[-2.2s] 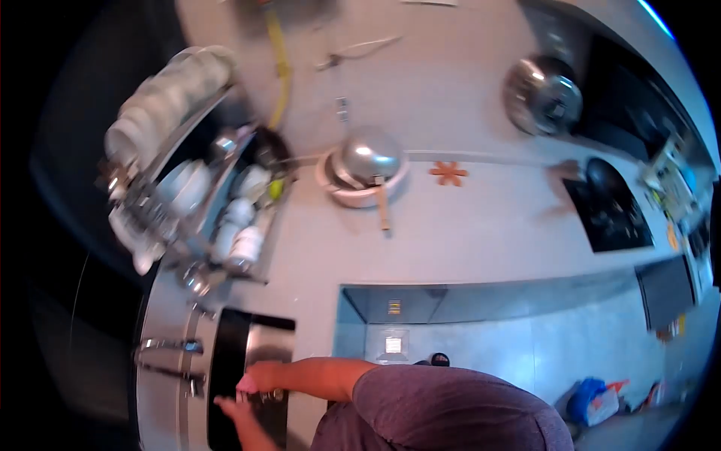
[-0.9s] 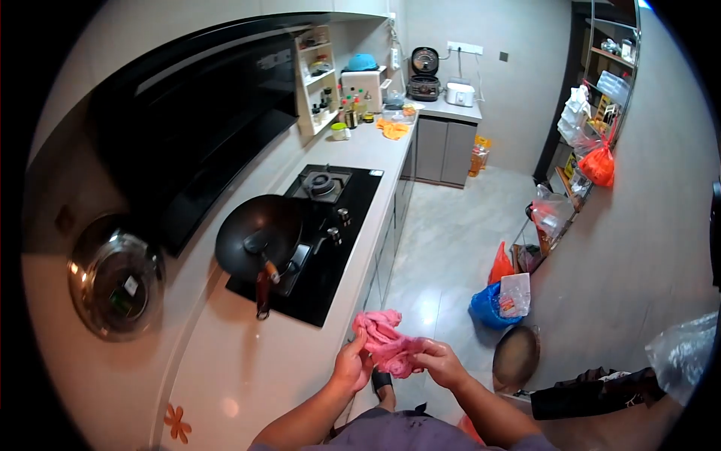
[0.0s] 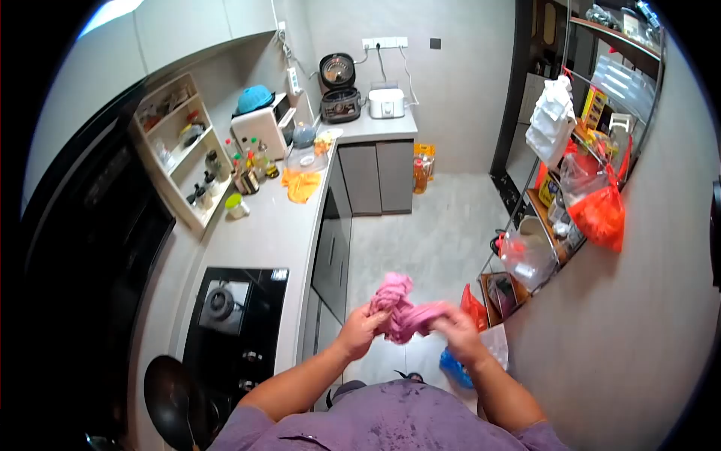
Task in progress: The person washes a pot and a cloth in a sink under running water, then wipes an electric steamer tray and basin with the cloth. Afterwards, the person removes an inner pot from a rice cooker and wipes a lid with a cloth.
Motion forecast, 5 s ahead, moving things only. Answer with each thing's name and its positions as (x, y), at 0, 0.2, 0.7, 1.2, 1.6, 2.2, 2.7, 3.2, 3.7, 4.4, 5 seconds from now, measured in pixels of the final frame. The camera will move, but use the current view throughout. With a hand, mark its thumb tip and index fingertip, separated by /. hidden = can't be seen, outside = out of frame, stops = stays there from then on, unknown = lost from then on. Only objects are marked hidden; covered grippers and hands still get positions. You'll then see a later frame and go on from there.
pink cloth: (403, 311) (382, 274) (409, 166) (410, 125) (402, 118) (411, 108) (360, 115) (402, 114) (384, 85) (374, 91) (371, 96)
left hand: (385, 308)/(391, 302) (368, 256)/(376, 252) (408, 166)/(414, 166) (401, 128)/(407, 133) (396, 116)/(406, 118) (388, 114)/(390, 122) (357, 127)/(357, 135) (363, 125)/(362, 130) (372, 96)/(368, 99) stops
right hand: (434, 324)/(423, 314) (418, 302)/(410, 299) (417, 155)/(405, 158) (412, 128)/(409, 129) (402, 110)/(402, 116) (411, 109)/(411, 109) (368, 119)/(364, 116) (405, 114)/(402, 113) (385, 81)/(383, 83) (373, 91)/(375, 93) (371, 95)/(372, 97)

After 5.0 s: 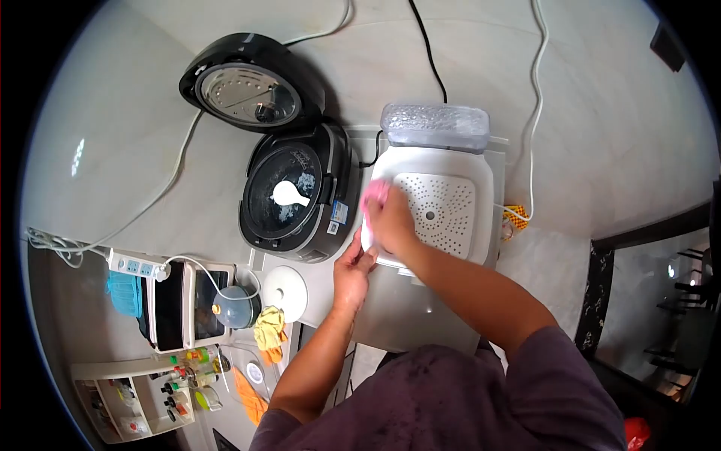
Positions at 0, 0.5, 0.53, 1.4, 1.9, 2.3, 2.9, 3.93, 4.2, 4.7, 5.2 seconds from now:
pink cloth: (375, 195) (369, 223) (372, 220) (383, 170) (370, 218) (375, 218) (371, 218) (371, 164) (354, 219) (357, 230) (382, 194)
left hand: (374, 252)/(365, 229) (376, 251)/(367, 228) (376, 252)/(368, 229) (375, 252)/(366, 229) (375, 251)/(366, 228) (376, 251)/(367, 228) (375, 251)/(367, 229) (375, 250)/(366, 228) (373, 255)/(365, 232) (380, 260)/(376, 240) (379, 259)/(379, 242)
right hand: (375, 194)/(383, 193) (371, 214)/(380, 207) (372, 209)/(378, 205) (381, 175)/(389, 176) (371, 213)/(377, 210) (372, 205)/(381, 198) (371, 209)/(380, 209) (374, 168)/(381, 160) (363, 225)/(363, 205) (370, 226)/(368, 212) (383, 197)/(388, 192)

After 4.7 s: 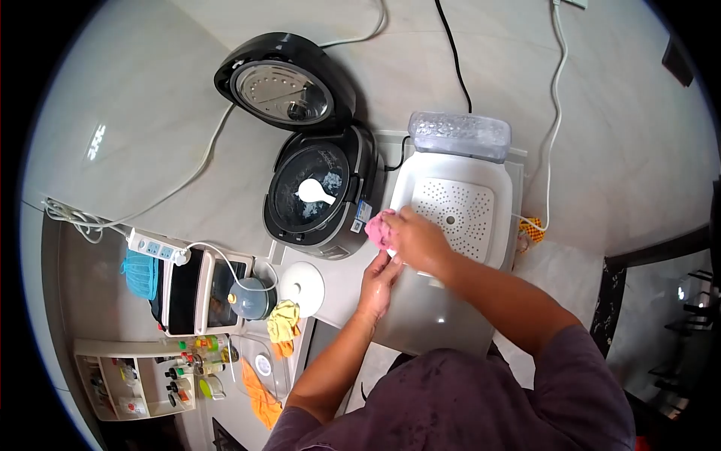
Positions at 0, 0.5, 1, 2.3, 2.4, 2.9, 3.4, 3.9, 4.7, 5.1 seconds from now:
pink cloth: (381, 229) (406, 196) (395, 210) (399, 214) (403, 234) (412, 201) (395, 234) (412, 245) (401, 230) (400, 228)
left hand: (401, 259)/(397, 241) (400, 259)/(400, 242) (399, 257)/(400, 242) (380, 205)/(398, 206) (380, 205)/(396, 205) (375, 204)/(394, 205) (363, 209)/(395, 202) (373, 206)/(397, 202) stops
right hand: (394, 226)/(393, 213) (407, 200)/(411, 196) (403, 209)/(407, 201) (402, 222)/(404, 205) (406, 231)/(405, 221) (409, 203)/(414, 197) (404, 238)/(407, 232) (418, 236)/(413, 225) (408, 219)/(408, 212) (402, 225)/(404, 219)

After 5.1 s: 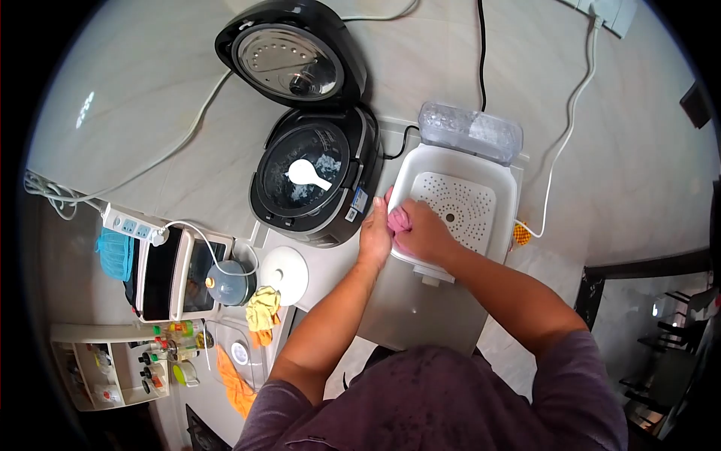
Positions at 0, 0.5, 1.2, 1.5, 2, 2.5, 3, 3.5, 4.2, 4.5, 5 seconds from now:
pink cloth: (399, 221) (412, 170) (411, 260) (421, 237) (479, 241) (476, 244) (457, 179) (483, 169) (468, 231) (535, 217) (575, 281)
left hand: (375, 196)/(393, 192) (370, 198)/(390, 198) (404, 206)/(398, 192) (400, 200)/(393, 191) (397, 222)/(391, 188) (399, 220)/(395, 194) (394, 221)/(392, 194) (395, 220)/(392, 193) (396, 216)/(392, 190) (446, 232)/(460, 224) (464, 241)/(471, 214)
right hand: (402, 218)/(404, 212) (411, 162)/(411, 156) (417, 263)/(417, 254) (423, 242)/(430, 241) (494, 260)/(493, 254) (488, 246)/(482, 237) (476, 185)/(469, 176) (456, 195)/(450, 186) (470, 212)/(467, 198) (554, 245)/(562, 223) (583, 295)/(596, 274)

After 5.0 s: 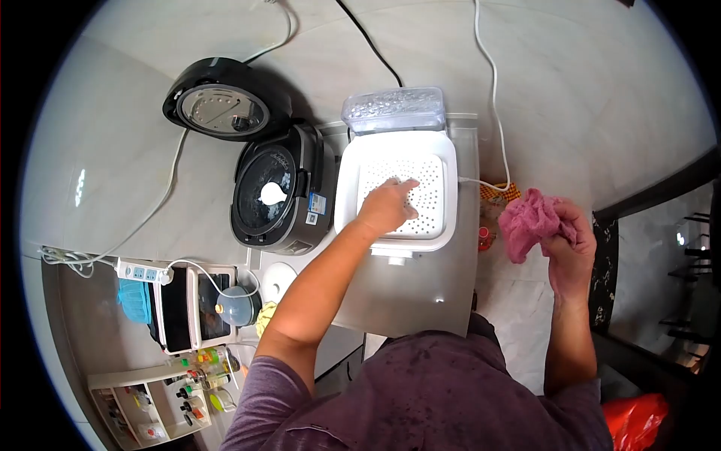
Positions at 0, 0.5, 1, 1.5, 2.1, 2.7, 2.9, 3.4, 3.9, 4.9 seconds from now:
pink cloth: (531, 222) (503, 227) (480, 234) (362, 209) (367, 179) (424, 211) (385, 225) (429, 182) (542, 202) (410, 195)
white perforated steamer tray: (403, 195) (310, 172) (310, 177) (304, 176) (297, 180) (311, 181) (313, 178) (363, 169) (402, 182) (353, 181)
left hand: (415, 214)/(416, 186) (290, 170)/(310, 155) (284, 178)/(303, 159) (284, 185)/(294, 164) (279, 190)/(286, 167) (293, 187)/(303, 167) (295, 186)/(307, 165) (353, 180)/(353, 151) (405, 194)/(403, 165) (343, 192)/(341, 160)
right hand: (547, 235)/(553, 206) (518, 239)/(522, 204) (476, 244)/(480, 223) (367, 220)/(361, 200) (373, 186)/(373, 178) (424, 208)/(422, 199) (388, 227)/(391, 218) (437, 181)/(431, 172) (567, 192)/(551, 165) (427, 206)/(420, 201)

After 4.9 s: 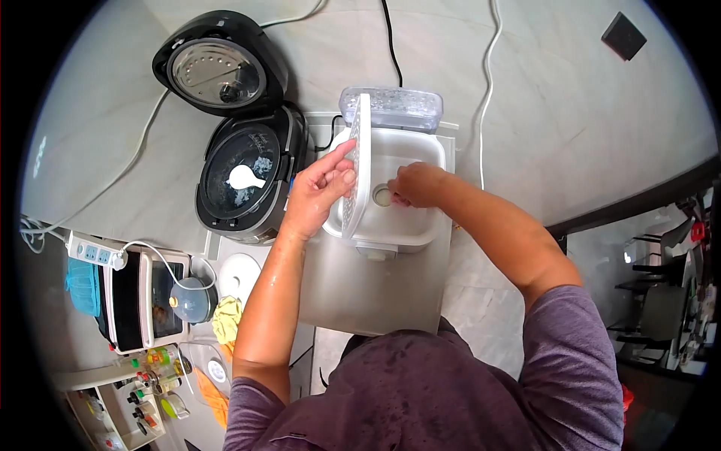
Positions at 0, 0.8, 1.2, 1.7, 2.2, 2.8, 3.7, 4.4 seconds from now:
pink cloth: (397, 192) (507, 204) (523, 242) (430, 288) (365, 295) (273, 187) (245, 278) outside
white perforated steamer tray: (357, 167) (384, 172) (399, 194) (383, 198) stops
black inner pot with white rice paddle: (241, 171) (241, 171) (241, 171) (241, 171) (241, 171) (237, 174) (171, 305) outside
left hand: (353, 175)/(351, 144) (387, 182)/(387, 157) (401, 209)/(402, 190) (348, 299)/(364, 290) (214, 239)/(209, 232) (208, 182)/(203, 171) (149, 314)/(144, 302) outside
right hand: (412, 204)/(406, 198) (523, 195)/(510, 180) (540, 235)/(527, 221) (445, 295)/(421, 273) (373, 290)/(343, 264) (268, 165)/(261, 164) (232, 256)/(220, 248) outside

